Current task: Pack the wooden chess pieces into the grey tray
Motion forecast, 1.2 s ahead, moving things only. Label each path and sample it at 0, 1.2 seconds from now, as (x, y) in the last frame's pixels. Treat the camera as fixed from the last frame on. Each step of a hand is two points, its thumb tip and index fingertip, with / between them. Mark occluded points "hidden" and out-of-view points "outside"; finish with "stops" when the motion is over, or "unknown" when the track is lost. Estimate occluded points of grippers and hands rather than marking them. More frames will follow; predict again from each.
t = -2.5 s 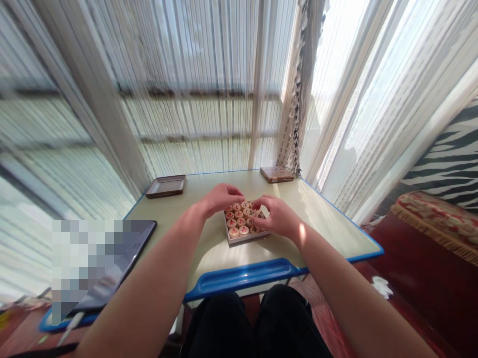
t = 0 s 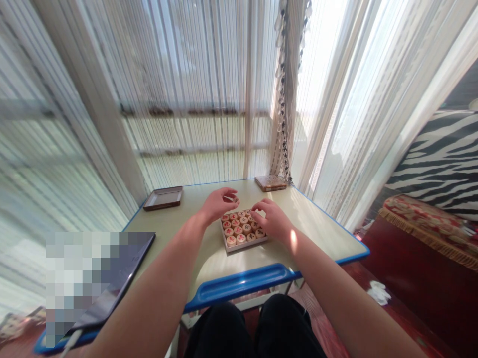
round wooden chess piece: (226, 199) (248, 208)
left hand: (239, 204)/(238, 193) (254, 212)/(255, 203)

